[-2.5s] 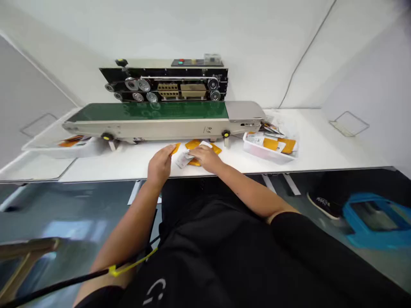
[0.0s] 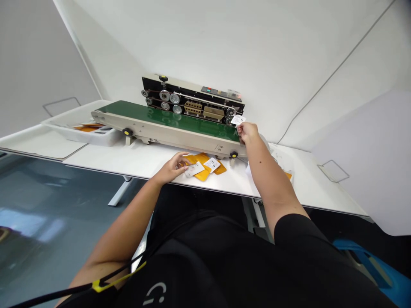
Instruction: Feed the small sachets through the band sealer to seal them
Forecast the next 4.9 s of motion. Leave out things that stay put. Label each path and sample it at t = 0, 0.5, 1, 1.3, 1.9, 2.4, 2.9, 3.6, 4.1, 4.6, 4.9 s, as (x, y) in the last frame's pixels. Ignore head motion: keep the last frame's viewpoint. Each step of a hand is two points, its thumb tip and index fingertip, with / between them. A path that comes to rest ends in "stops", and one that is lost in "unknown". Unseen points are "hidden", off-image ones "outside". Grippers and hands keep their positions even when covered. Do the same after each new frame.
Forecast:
white printed sachet: (238, 120) (227, 119) (210, 116) (210, 116) (210, 116) (210, 116) (210, 116) hidden hidden hidden hidden
orange sachet: (191, 159) (191, 159) (189, 163) (189, 166) (191, 166) (191, 167) (190, 172) (249, 115) (232, 120) (215, 117) (246, 110)
left hand: (189, 166)/(189, 154) (189, 167)/(190, 157) (194, 172)/(196, 160) (191, 168)/(194, 163) (186, 164)/(188, 162) (186, 165)/(185, 161) (186, 167)/(181, 165) (184, 165)/(183, 160) (183, 165)/(184, 161) stops
right hand: (238, 126)/(241, 123) (230, 124)/(232, 122) (196, 164)/(192, 156) (192, 171)/(191, 162) (194, 169)/(192, 156) (197, 169)/(194, 160) (197, 170)/(195, 166) (249, 118)/(250, 116) (234, 123)/(237, 122) (220, 121)/(221, 117) (246, 117)/(245, 112)

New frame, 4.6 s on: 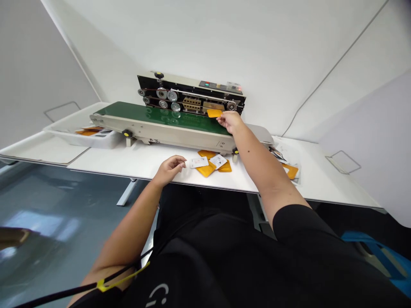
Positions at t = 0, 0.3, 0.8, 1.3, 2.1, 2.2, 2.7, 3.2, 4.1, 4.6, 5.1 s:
orange sachet: (215, 113) (246, 103) (233, 114) (224, 113) (252, 110) (249, 113) (230, 115) (212, 113) stops
white printed sachet: (199, 162) (199, 162) (199, 162) (199, 162) (199, 162) (199, 162) (199, 162) (199, 162) (192, 164) (189, 162) (193, 156)
right hand: (219, 117)/(221, 112) (247, 111)/(246, 106) (235, 116)/(238, 114) (229, 116)/(234, 110) (255, 112)/(254, 108) (251, 116)/(251, 113) (234, 117)/(238, 115) (207, 145)/(204, 142) (195, 165)/(190, 163) (198, 163)/(197, 163) (197, 161)/(196, 153)

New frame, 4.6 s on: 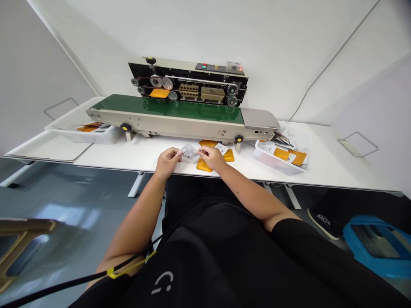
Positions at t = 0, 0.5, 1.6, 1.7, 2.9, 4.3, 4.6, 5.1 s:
white printed sachet: (189, 152) (192, 146) (227, 103) (231, 99) (107, 87) (107, 87) (107, 87) hidden
white printed sachet: (222, 149) (222, 149) (222, 149) (222, 149) hidden (190, 163) (189, 160) (190, 167)
left hand: (182, 153)/(181, 157) (189, 160)/(191, 149) (185, 159)/(188, 149) (185, 159)/(188, 149) (187, 158)/(190, 157) (189, 160)/(191, 160) (187, 158)/(187, 159) (190, 163)/(191, 165)
right hand: (198, 153)/(197, 154) (197, 151)/(196, 142) unknown

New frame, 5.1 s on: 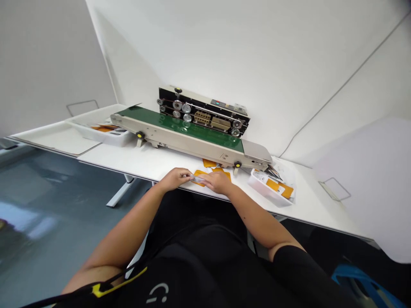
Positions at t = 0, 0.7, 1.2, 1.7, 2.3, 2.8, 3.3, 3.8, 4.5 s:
white printed sachet: (198, 180) (241, 133) (225, 130) (209, 123) (209, 123) (209, 123) (209, 123) (209, 123) hidden
orange sachet: (200, 176) (200, 176) (200, 176) (198, 177) (197, 183) (199, 182) (197, 181) (195, 175) (192, 190)
left hand: (193, 178)/(192, 180) (193, 177)/(193, 179) (193, 177)/(193, 179) (194, 177)/(194, 179) (197, 192)/(204, 176) (195, 183)/(200, 181) (192, 181)/(193, 180) (193, 178)/(191, 176) (196, 183)/(193, 185)
right hand: (201, 182)/(198, 177) (243, 136)/(246, 135) (232, 131)/(233, 132) (204, 185)/(202, 171) (200, 193)/(197, 179) (205, 186)/(198, 180) (204, 188)/(199, 183) (199, 177)/(199, 180) (196, 184)/(199, 188)

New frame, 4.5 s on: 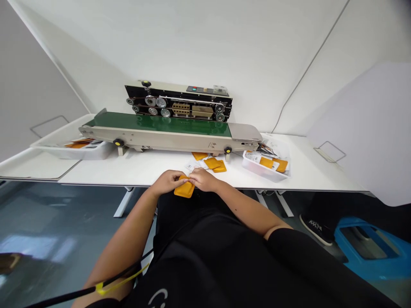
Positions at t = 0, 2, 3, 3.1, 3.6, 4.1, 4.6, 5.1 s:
orange sachet: (184, 188) (239, 115) (202, 114) stops
white printed sachet: hidden (191, 169) (191, 169) (191, 169) (191, 169) (190, 169) (178, 168) (175, 176)
left hand: (187, 180)/(185, 182) (175, 168)/(176, 166) (175, 170)/(177, 168) (176, 170)/(178, 168) (177, 172)/(179, 171) (174, 177)/(179, 177) (182, 176)/(183, 165) (176, 173)/(176, 168)
right hand: (188, 180)/(193, 183) (242, 118)/(240, 116) (220, 116)/(220, 114) (212, 134)/(209, 131) (198, 170)/(199, 159) (199, 166)/(197, 166) (190, 164)/(184, 162) (183, 173)/(181, 169)

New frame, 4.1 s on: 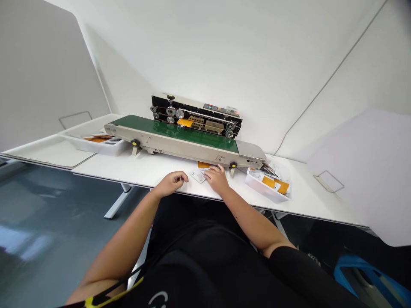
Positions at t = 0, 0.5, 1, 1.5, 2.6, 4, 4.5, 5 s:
white printed sachet: (198, 176) (190, 174) (187, 180) (202, 165) (215, 132) (207, 124) stops
left hand: (182, 182)/(186, 183) (189, 182)/(191, 172) (184, 178)/(184, 174) (183, 179)/(181, 171) (184, 180)/(184, 176) (185, 180)/(185, 181) (185, 180)/(185, 180) (191, 182)/(192, 175)
right hand: (205, 175)/(203, 175) (199, 172)/(193, 170) (191, 180)/(188, 176) (208, 165)/(208, 163) (219, 134)/(220, 133) (229, 139)/(228, 137) (200, 181)/(204, 168) (197, 181)/(191, 178)

